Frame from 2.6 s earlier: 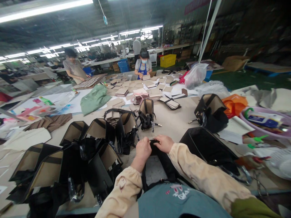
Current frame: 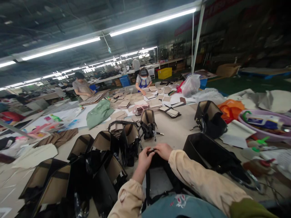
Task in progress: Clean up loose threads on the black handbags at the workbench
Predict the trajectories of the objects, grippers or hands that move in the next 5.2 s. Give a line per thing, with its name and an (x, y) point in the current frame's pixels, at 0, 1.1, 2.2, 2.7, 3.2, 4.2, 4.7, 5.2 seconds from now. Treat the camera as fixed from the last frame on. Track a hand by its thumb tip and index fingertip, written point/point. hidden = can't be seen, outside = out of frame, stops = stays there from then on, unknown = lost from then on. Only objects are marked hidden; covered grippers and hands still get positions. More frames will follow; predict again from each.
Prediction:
black handbag with gold clasp: (160, 179) (159, 177) (156, 168) (172, 212) outside outside outside outside
left hand: (152, 152)/(151, 148) (149, 154)/(149, 153) (148, 157)/(148, 157) (157, 182)/(152, 180) (156, 192)/(155, 185) (157, 187)/(155, 181) (160, 185)/(158, 184) (160, 186)/(157, 186)
right hand: (155, 150)/(153, 149) (154, 150)/(154, 150) (157, 153)/(158, 153) (163, 176)/(164, 171) (165, 183)/(166, 178) (165, 182)/(165, 177) (165, 183)/(165, 177) (162, 186)/(159, 181)

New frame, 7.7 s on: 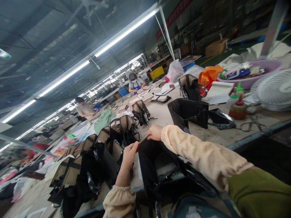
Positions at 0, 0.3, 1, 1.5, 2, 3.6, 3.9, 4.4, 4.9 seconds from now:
left hand: (138, 142)/(141, 144) (142, 145)/(141, 148) (142, 143)/(142, 146) (142, 143)/(141, 146) (143, 142)/(144, 146) (150, 143)/(146, 137) (151, 139)/(148, 141) (147, 136)/(147, 142) (149, 140)/(145, 140)
right hand: (148, 139)/(148, 139) (148, 139)/(148, 139) (148, 139)/(148, 139) (148, 139)/(148, 139) (146, 141)/(145, 140) (170, 161)/(167, 148) (172, 161)/(166, 149) (172, 154)/(164, 150) (171, 154)/(164, 152)

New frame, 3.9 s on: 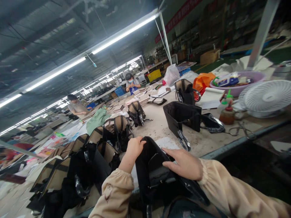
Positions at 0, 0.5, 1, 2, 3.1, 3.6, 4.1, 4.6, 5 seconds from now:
black handbag with gold clasp: (156, 170) (154, 168) (154, 169) (155, 167) (154, 163) (151, 164) (151, 163) (152, 164) (152, 166)
left hand: (145, 141)/(143, 143) (141, 137)/(142, 143) (143, 141)/(139, 142) (129, 134)/(136, 137) (140, 144)/(141, 140) (140, 146)/(140, 141) (140, 144)/(139, 143) (141, 140)/(142, 139) (141, 140)/(144, 140)
right hand: (165, 163)/(160, 151) (166, 157)/(158, 152) (164, 156)/(158, 154) (162, 166)/(161, 146) (160, 155)/(154, 136) (148, 143)/(144, 137) (142, 140)/(146, 138) (141, 140)/(147, 140) (141, 139)/(148, 141)

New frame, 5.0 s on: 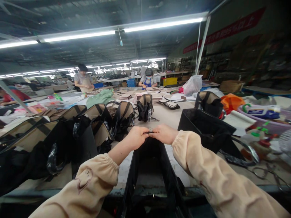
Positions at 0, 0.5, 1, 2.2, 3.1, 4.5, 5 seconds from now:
black handbag with gold clasp: (151, 173) (154, 173) (157, 173) (155, 172) (158, 174) (154, 169) (154, 169)
right hand: (149, 134)/(155, 140) (161, 140)/(157, 137) (163, 138)/(158, 139) stops

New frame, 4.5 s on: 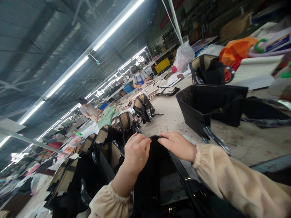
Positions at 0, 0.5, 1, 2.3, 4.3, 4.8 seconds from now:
black handbag with gold clasp: (161, 180) (162, 181) (163, 182) (165, 184) (169, 206) (175, 204)
left hand: (149, 141)/(151, 142) (150, 142)/(151, 143) (155, 145)/(150, 134) (155, 141)/(153, 141) unknown
right hand: (161, 139)/(159, 144) (161, 139)/(159, 145) (161, 139)/(160, 144) (160, 137)/(161, 145) (171, 168)/(167, 166) (178, 151)/(184, 160)

